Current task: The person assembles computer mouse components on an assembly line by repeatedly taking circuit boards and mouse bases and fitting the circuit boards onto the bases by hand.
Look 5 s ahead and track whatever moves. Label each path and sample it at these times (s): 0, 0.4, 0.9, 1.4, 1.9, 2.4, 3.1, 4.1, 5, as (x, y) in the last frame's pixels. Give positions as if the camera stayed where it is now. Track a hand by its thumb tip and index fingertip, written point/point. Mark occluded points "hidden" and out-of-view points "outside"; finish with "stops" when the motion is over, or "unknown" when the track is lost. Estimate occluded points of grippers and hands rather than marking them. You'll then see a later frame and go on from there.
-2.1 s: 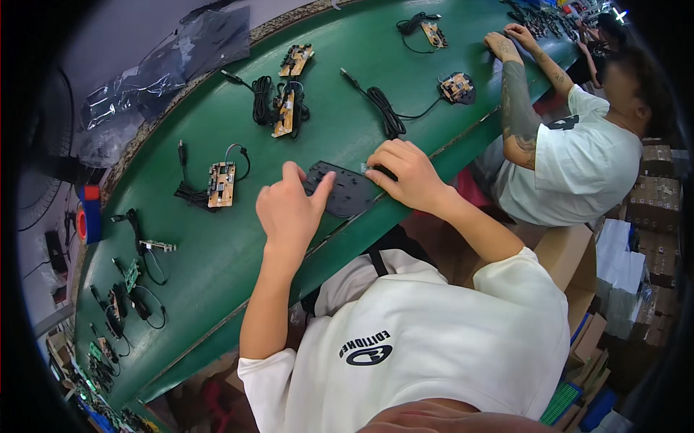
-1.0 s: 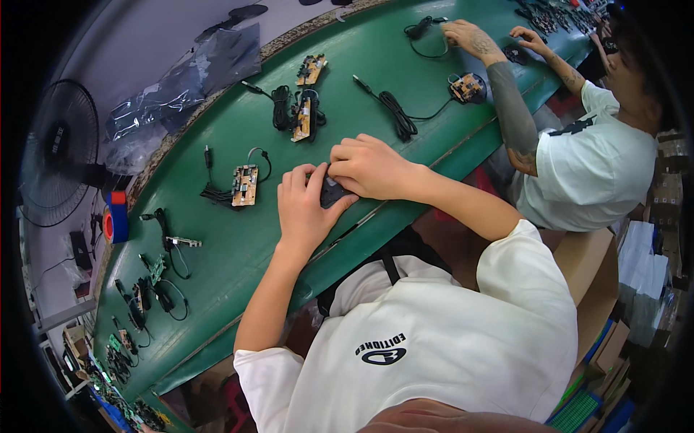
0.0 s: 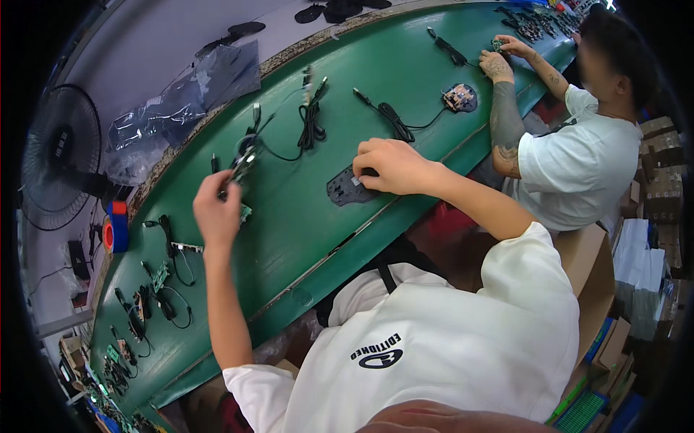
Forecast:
black mouse base: (351, 187) (365, 184) stops
mouse circuit board with USB cable: (308, 80) (308, 80) (229, 57) (185, 17) (295, 146) (334, 219) (348, 154) (351, 156) (344, 160)
mouse circuit board with USB cable: (243, 162) (212, 215) stops
left hand: (232, 183)/(228, 172) (195, 207)/(183, 191) (284, 202)/(276, 182) (254, 61)/(219, 40) (252, 183)/(276, 192) (325, 200)/(323, 196) (327, 204)/(331, 190) (335, 202)/(337, 186) (342, 188)/(347, 170)
right hand: (365, 181)/(364, 176) (346, 166)/(343, 149) (238, 58)/(239, 51) (203, 7)/(180, 6) (315, 147)/(265, 118) (351, 229)/(321, 211) (346, 170)/(333, 152) (340, 171)/(333, 153) (348, 162)/(332, 144)

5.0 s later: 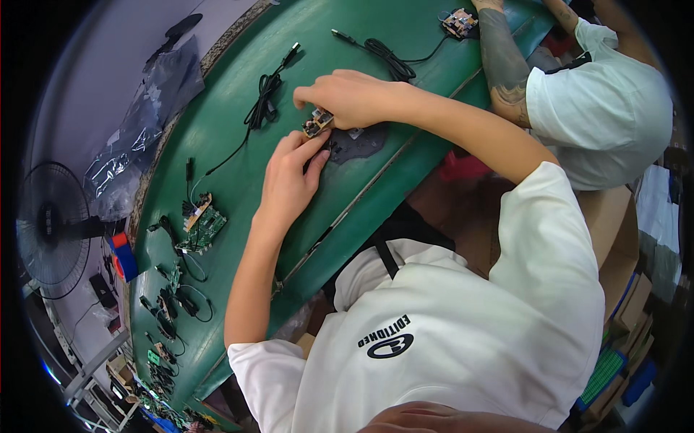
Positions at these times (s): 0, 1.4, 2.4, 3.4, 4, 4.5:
black mouse base: (356, 143) (355, 152) (382, 146) (374, 132) (376, 137) (380, 131)
mouse circuit board with USB cable: (319, 122) (347, 143) (368, 134) (363, 125) (367, 128) (368, 122)
left hand: (325, 150)/(326, 130) (347, 167)/(337, 136) (357, 155)/(351, 133) (356, 141)/(344, 120) (357, 147)/(345, 124) (360, 138)/(348, 116)
right hand: (329, 120)/(307, 105) (367, 159)/(355, 144) (393, 136)/(377, 125) (367, 119)/(374, 111) (382, 130)/(369, 120) (369, 118)/(376, 109)

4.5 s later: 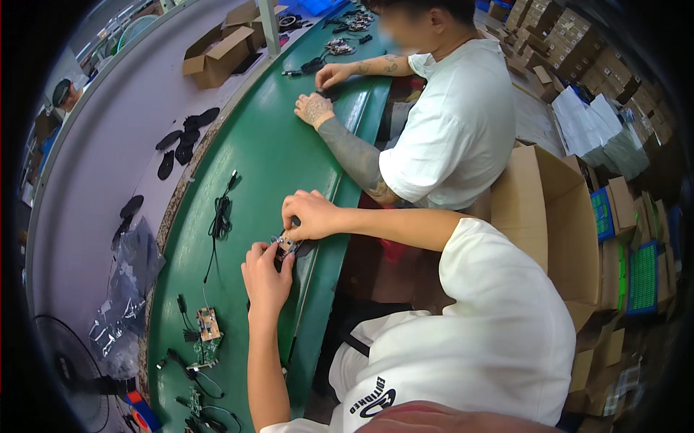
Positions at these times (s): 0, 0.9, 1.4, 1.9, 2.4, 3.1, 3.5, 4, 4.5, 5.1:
black mouse base: (299, 245) (302, 243) (301, 239) (313, 218) stops
mouse circuit board with USB cable: (288, 242) (293, 242) (292, 238) (310, 217) stops
black mouse base: (131, 207) (131, 207) (131, 207) (131, 207) (131, 207) (135, 196) (209, 267) (243, 314) (241, 293) (248, 297)
left hand: (290, 256)/(276, 244) (298, 255)/(281, 241) (298, 255)/(277, 238) (344, 328)/(337, 319) (352, 341)/(351, 322) (360, 346)/(356, 328) (299, 339)/(284, 328) (239, 320)/(225, 303) (235, 305)/(223, 289) (264, 316)/(242, 297)
right hand: (291, 240)/(293, 232) (299, 232)/(297, 225) (310, 229)/(295, 223) (222, 263)/(213, 264) (143, 281)/(137, 273) (142, 198)/(144, 194) (216, 259)/(223, 261) (250, 322)/(250, 306) (240, 287)/(218, 272) (254, 291)/(250, 273)

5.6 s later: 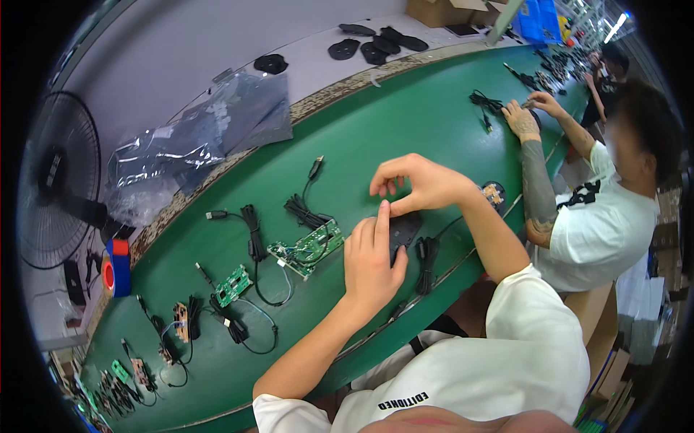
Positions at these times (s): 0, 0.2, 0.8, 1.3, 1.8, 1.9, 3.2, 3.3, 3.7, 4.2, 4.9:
mouse circuit board with USB cable: (319, 244) (319, 244) (319, 244) (319, 244) (319, 244) (319, 244) (319, 244) (319, 244) (319, 244) (325, 174) (290, 307)
mouse circuit board with USB cable: (291, 260) (291, 260) (291, 260) (291, 260) (291, 260) (291, 260) (291, 260) (291, 260) (291, 260) (265, 224) (275, 230)
black mouse base: (402, 231) (396, 228) (408, 238) (406, 229) (368, 274) (364, 273) (365, 284) (362, 286) (370, 280) stops
small clear plastic lens: hidden hidden hidden (408, 182) (377, 261) (373, 264) hidden hidden hidden (372, 277) (372, 277)
left hand: (399, 247)/(386, 206) (398, 252)/(393, 224) (411, 261)/(408, 234) (398, 246)/(388, 205) (358, 276)/(345, 240) (357, 276)/(345, 240) (373, 280)/(344, 240) (372, 279)/(343, 239) (316, 270)/(268, 230) (266, 229)/(231, 185) (281, 291)/(271, 265)
right hand: (391, 211)/(378, 195) (316, 156)/(308, 158) (273, 75)/(276, 75) (412, 182)/(410, 174) (378, 256)/(376, 251) (375, 258)/(374, 253) (361, 268)/(360, 263) (358, 265)/(356, 262) (362, 260)/(354, 241) (316, 183)/(331, 152) (298, 273)/(274, 253)

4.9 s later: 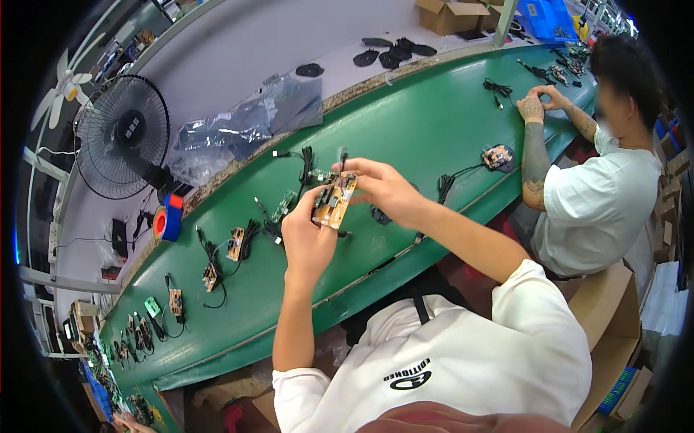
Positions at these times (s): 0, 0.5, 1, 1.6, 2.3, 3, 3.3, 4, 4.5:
mouse circuit board with USB cable: (336, 199) (358, 238) (384, 212) (413, 281) (385, 181) (385, 180) (386, 178) (384, 177) (377, 190)
left hand: (329, 206)/(324, 186) (327, 226)/(344, 218) (350, 239)/(362, 251) (353, 231)/(357, 230) (370, 226)/(368, 224) (366, 236)/(364, 227) (366, 242)/(364, 236) (373, 211)/(372, 202) (382, 220)/(384, 203)
right hand: (344, 182)/(328, 174) (364, 233)/(353, 232) (395, 205)/(379, 201) (412, 297)/(366, 243) (369, 192)/(376, 186) (369, 193)/(374, 186) (369, 191)/(376, 183) (375, 188)/(374, 177) (380, 199)/(371, 186)

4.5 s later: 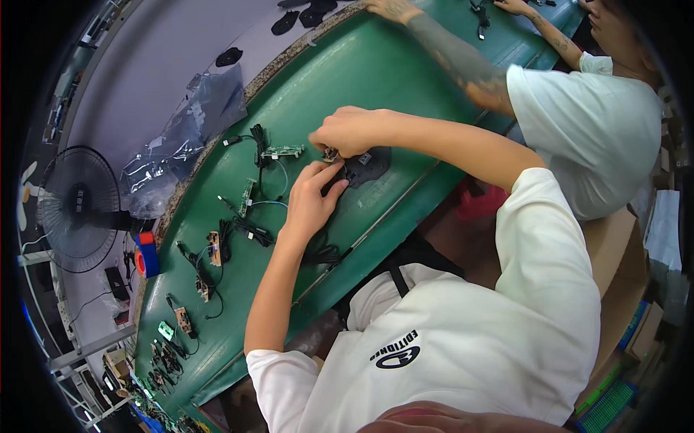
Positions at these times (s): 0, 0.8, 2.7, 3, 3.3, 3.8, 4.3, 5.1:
mouse circuit board with USB cable: (331, 154) (363, 176) (360, 168) (359, 170) (363, 173) (384, 168) (443, 135) (477, 127)
black mouse base: (365, 165) (362, 173) (369, 174) (371, 174) (375, 175) (394, 170) (449, 138) (480, 130)
black mouse base: (229, 57) (229, 57) (229, 57) (229, 57) (229, 57) (229, 57) (229, 57) (202, 74)
left hand: (345, 182)/(343, 163) (349, 187)/(347, 166) (360, 182)/(347, 164) (360, 184)/(347, 168) (365, 188)/(352, 168) (382, 181)/(371, 167) (365, 246)/(358, 228) (331, 297)/(327, 284)
right hand: (339, 159)/(327, 147) (377, 180)/(360, 168) (370, 162)/(367, 156) (370, 161)/(368, 154) (376, 166)/(366, 159) (403, 164)/(386, 155) (442, 129)/(431, 120) (212, 73)/(213, 70)

